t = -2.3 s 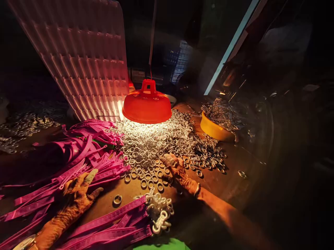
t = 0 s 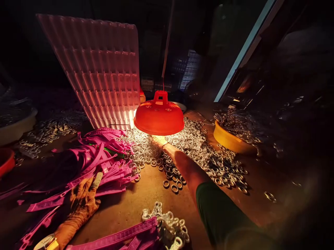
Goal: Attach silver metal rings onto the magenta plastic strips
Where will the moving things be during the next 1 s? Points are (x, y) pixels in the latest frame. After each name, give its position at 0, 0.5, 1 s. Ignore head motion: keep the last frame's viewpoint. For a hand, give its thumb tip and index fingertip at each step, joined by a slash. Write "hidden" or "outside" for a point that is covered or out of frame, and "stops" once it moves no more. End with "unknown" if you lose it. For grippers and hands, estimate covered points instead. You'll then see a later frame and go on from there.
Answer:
left hand: (93, 195)/(101, 177) (103, 199)/(102, 181) (104, 165)/(104, 159)

